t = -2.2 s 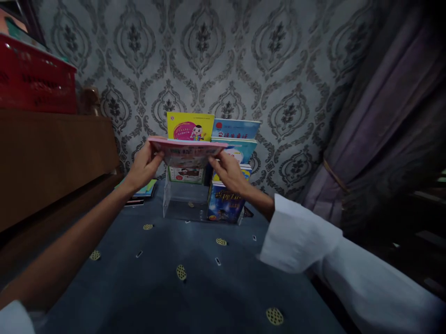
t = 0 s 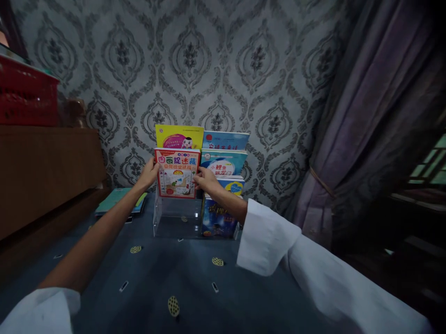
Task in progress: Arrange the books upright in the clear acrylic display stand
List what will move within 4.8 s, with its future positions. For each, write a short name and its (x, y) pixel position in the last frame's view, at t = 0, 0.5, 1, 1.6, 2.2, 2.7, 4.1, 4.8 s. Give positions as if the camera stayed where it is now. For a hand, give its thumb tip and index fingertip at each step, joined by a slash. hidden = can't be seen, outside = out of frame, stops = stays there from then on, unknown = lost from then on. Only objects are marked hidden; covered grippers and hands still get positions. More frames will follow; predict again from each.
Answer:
white and teal Journey to the West book: (118, 199) (118, 199) (118, 199) (124, 198) (128, 204) hidden (207, 295) (216, 291)
left hand: (160, 164)/(162, 160) (160, 165)/(161, 162) (136, 203)/(135, 198) (135, 208)/(130, 204) (124, 215)/(128, 210) unknown
right hand: (193, 177)/(190, 173) (194, 177)/(191, 169) (187, 217)/(179, 207) (196, 279)/(187, 279) (196, 284)/(188, 284) (196, 283)/(186, 282) (210, 278)/(200, 269) (218, 264)/(212, 245)

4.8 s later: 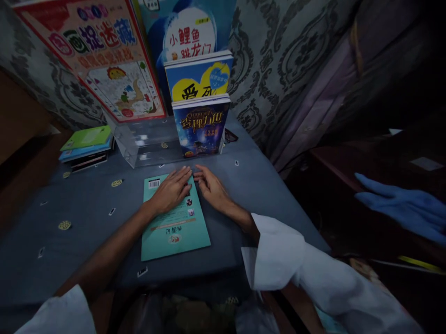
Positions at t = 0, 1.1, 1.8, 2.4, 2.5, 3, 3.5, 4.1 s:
white and teal Journey to the West book: (174, 212) (168, 214) (168, 193) (173, 195) (170, 194) (168, 194) (170, 192) (171, 193)
left hand: (190, 185)/(193, 172) (192, 256)/(211, 243) (192, 223)/(206, 216) (152, 163)/(161, 163) (152, 164)/(161, 164) (159, 174)/(165, 168) (179, 176)/(183, 166) (192, 192)/(202, 184)
right hand: (199, 179)/(192, 164) (191, 190)/(185, 183) (190, 179)/(182, 175) (153, 186)/(148, 183) (151, 194)/(147, 192) (161, 233)/(149, 228) (192, 223)/(177, 210) (191, 223)/(180, 211)

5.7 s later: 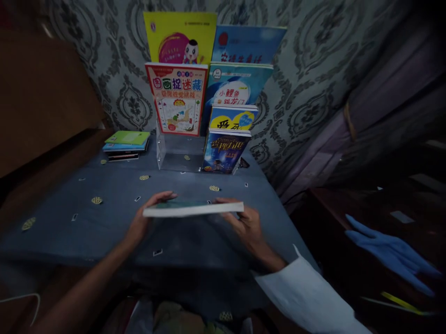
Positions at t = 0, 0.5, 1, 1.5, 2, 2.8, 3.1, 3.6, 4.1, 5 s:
white and teal Journey to the West book: (192, 207) (194, 186) (191, 198) (191, 199) (191, 199) (191, 194) stops
left hand: (148, 205)/(171, 197) (174, 180)/(176, 177) (178, 189)/(180, 181) (195, 184)/(197, 176) (209, 183)/(214, 177) (209, 178)/(214, 175) (209, 179)/(214, 174) (188, 179)/(192, 173) (180, 177)/(184, 171) (180, 178)/(184, 173)
right hand: (219, 210)/(214, 204) (212, 189)/(210, 188) (210, 196)/(205, 189) (210, 194)/(205, 187) (210, 196)/(207, 187) (203, 225)/(198, 200) (202, 225)/(198, 201) (203, 226)/(199, 199) (202, 185)/(203, 174) (185, 240)/(177, 215)

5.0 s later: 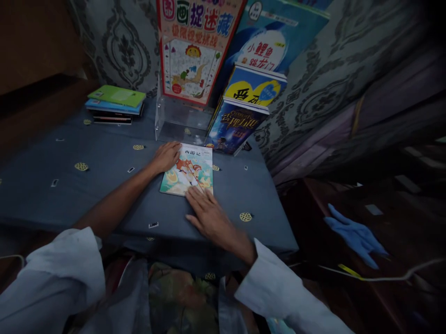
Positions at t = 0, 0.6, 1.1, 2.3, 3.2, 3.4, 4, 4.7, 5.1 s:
left hand: (179, 153)/(183, 147) (179, 153)/(183, 147) (178, 152)/(181, 147) (178, 152)/(181, 146) (187, 166)/(180, 151) (189, 163)/(183, 149) (214, 163)/(214, 153) (214, 171)/(217, 163) (208, 204)/(218, 197)
right hand: (183, 216)/(177, 191) (197, 214)/(195, 191) (205, 180)/(200, 170) (198, 181)/(202, 166) (193, 198)/(200, 174) (194, 198)/(201, 174) (196, 198)/(202, 174) (194, 198)/(220, 165) (199, 194)/(220, 166)

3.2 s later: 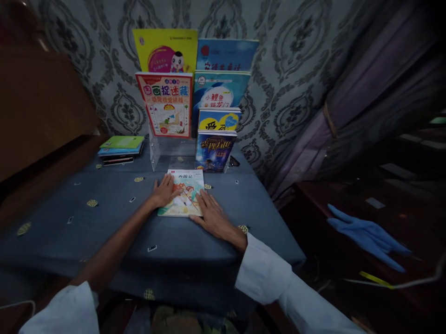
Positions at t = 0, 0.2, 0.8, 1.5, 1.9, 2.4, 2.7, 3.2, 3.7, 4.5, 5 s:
left hand: (181, 189)/(174, 177) (182, 186)/(177, 175) (204, 183)/(205, 174) (204, 190)/(208, 182) (201, 221)/(210, 213) (186, 217)/(184, 198) (179, 210)/(176, 193) (180, 189)/(174, 178) (177, 183)/(172, 174) unknown
right hand: (188, 217)/(192, 195) (188, 217)/(193, 195) (189, 217)/(194, 195) (189, 217)/(208, 183) (194, 213)/(209, 184) (191, 218)/(196, 194) (189, 218)/(196, 194) (189, 219)/(196, 195) (193, 186)/(197, 176) (191, 181)/(196, 174) unknown

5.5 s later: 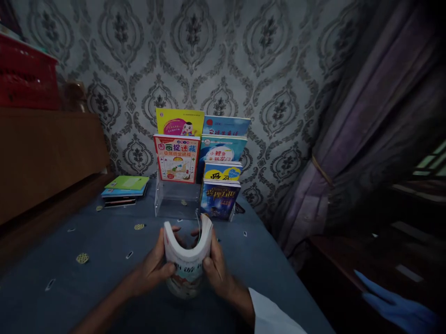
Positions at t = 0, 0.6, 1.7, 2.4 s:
white and teal Journey to the West book: (187, 263) (186, 251) (181, 152) (180, 153)
left hand: (175, 264)/(179, 226) (157, 257)/(155, 225) (165, 159)/(155, 142) (166, 151)/(158, 138)

